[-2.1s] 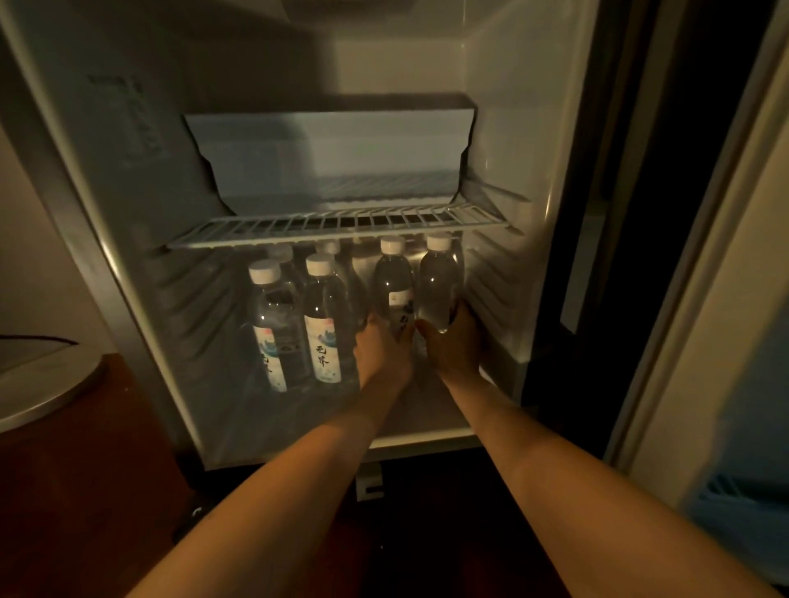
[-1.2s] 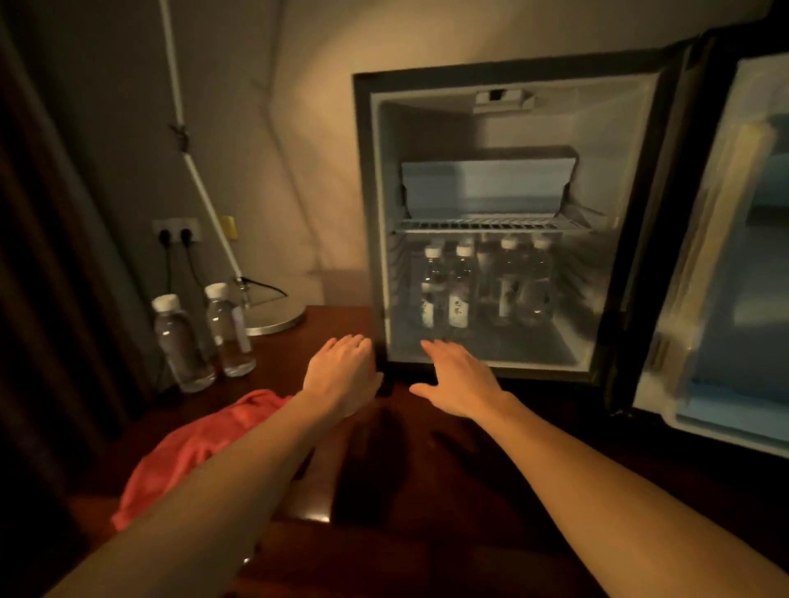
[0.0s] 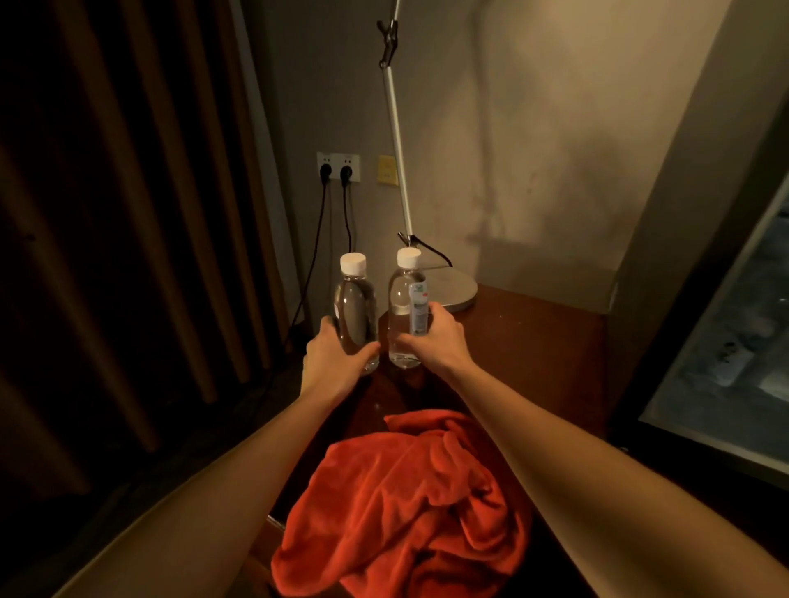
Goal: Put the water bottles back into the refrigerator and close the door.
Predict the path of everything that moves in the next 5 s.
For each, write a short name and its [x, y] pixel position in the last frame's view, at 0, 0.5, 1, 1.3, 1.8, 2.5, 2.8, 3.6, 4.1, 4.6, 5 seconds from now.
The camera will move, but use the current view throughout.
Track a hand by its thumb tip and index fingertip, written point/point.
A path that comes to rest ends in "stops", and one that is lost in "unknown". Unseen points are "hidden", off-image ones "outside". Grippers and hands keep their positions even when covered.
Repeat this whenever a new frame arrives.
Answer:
clear water bottle with white cap: [356, 314] [425, 331] outside outside outside outside outside stops
clear water bottle with white cap: [408, 309] [517, 336] outside outside outside outside outside stops
left hand: [380, 345]/[344, 325] [455, 373]/[411, 350] outside outside outside outside outside outside unknown
right hand: [391, 337]/[414, 312] [490, 367]/[519, 346] outside outside outside outside outside outside unknown

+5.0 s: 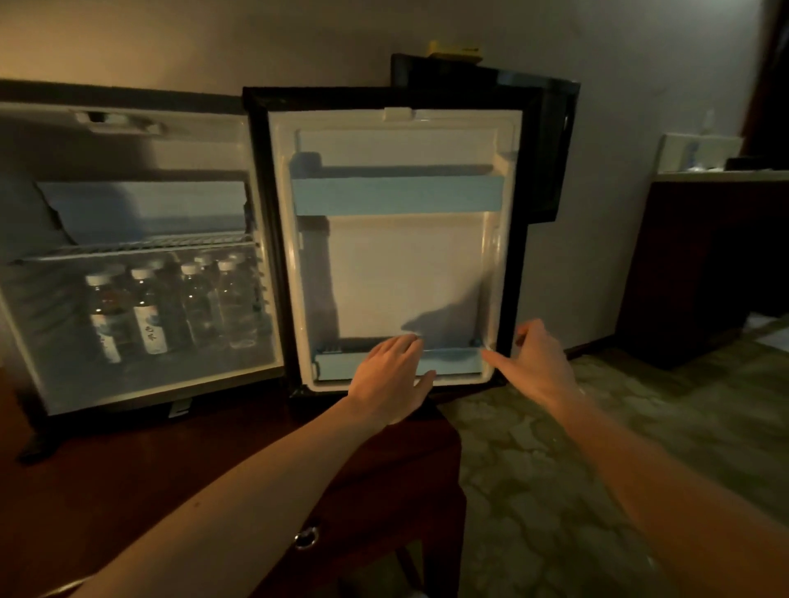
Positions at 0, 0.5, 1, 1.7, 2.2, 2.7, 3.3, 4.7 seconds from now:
mini refrigerator door: [394, 247] [386, 244] [386, 249] [353, 283] [193, 335] [134, 305] [146, 272] [144, 267]
left hand: [435, 369]/[424, 338] [458, 360]/[447, 351] [479, 376]/[449, 377] [424, 373]/[378, 379] [75, 438]/[118, 397] outside outside [82, 337]/[69, 304]
right hand: [483, 352]/[516, 335] [467, 344]/[500, 307] [511, 330]/[519, 318] [485, 358]/[469, 395] [129, 477]/[205, 451] outside outside [93, 325]/[114, 289]

